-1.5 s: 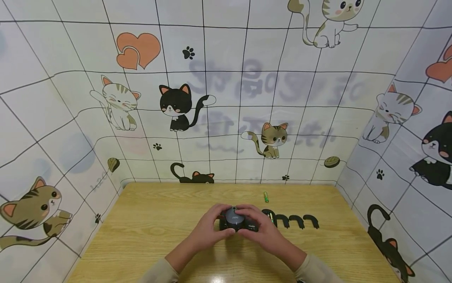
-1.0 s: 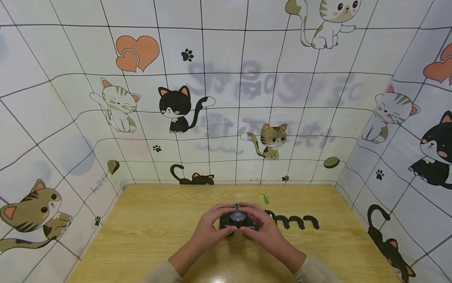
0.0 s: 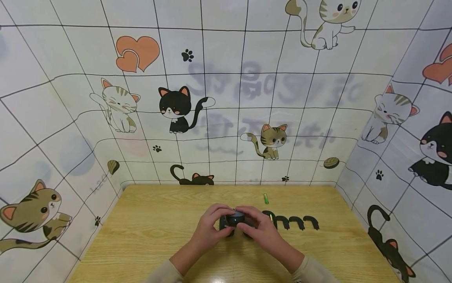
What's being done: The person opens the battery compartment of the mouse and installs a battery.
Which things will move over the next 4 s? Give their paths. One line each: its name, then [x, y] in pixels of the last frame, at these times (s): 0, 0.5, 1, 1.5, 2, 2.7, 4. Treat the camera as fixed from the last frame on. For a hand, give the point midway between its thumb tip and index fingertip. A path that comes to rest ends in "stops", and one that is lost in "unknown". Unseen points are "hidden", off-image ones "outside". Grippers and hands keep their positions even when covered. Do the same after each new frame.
dark gray wireless mouse: [236, 218] [236, 219] [236, 221] [236, 225] [236, 228] stops

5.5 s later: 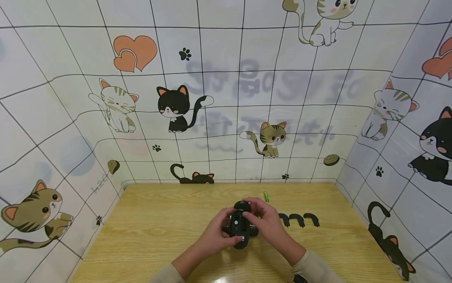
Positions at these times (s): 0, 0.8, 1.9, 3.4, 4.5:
black curved battery cover: [242, 205] [258, 200] [309, 205] [327, 215] [328, 219]
right hand: [245, 207] [261, 203] [312, 206] [330, 215] [329, 205]

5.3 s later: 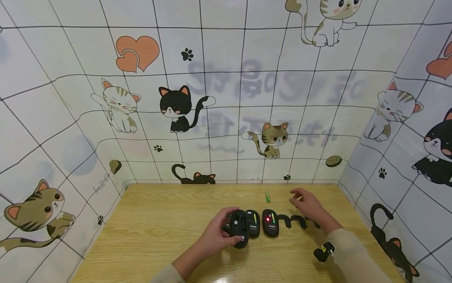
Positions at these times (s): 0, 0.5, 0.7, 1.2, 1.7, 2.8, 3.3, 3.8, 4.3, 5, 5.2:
green battery: [268, 197] [268, 197] [268, 197] [268, 196] [268, 196] [270, 193] [265, 194] [257, 197] [251, 201] [245, 210] [244, 211]
right hand: [293, 197] [276, 193] [273, 194] [269, 195] [269, 198] [271, 194] [265, 195] [258, 198] [252, 202] [246, 209] [245, 209]

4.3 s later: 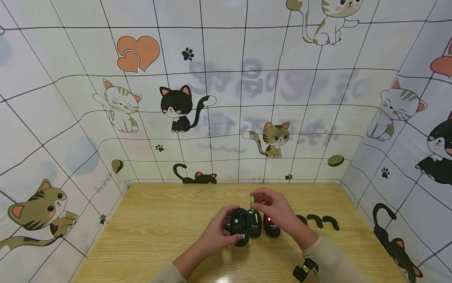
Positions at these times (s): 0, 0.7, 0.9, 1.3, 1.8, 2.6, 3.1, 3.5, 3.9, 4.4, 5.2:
green battery: [252, 200] [246, 210] [245, 211] [244, 214] stops
right hand: [253, 201] [246, 209] [246, 209] [245, 210] [245, 213] [243, 217] [244, 215] [244, 217] [245, 217] [243, 211] [243, 210]

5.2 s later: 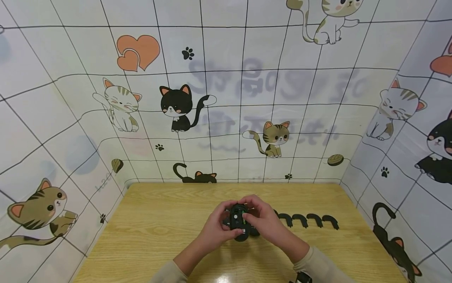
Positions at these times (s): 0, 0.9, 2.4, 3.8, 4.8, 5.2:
dark gray wireless mouse: [239, 222] [239, 223] [235, 221] [219, 219] [202, 218] [197, 218]
green battery: [244, 217] [244, 218] [240, 216] [223, 213] [205, 211] [200, 212]
left hand: [244, 217] [244, 217] [239, 215] [222, 219] [204, 218] [199, 218]
right hand: [243, 209] [244, 210] [241, 220] [223, 219] [205, 217] [199, 218]

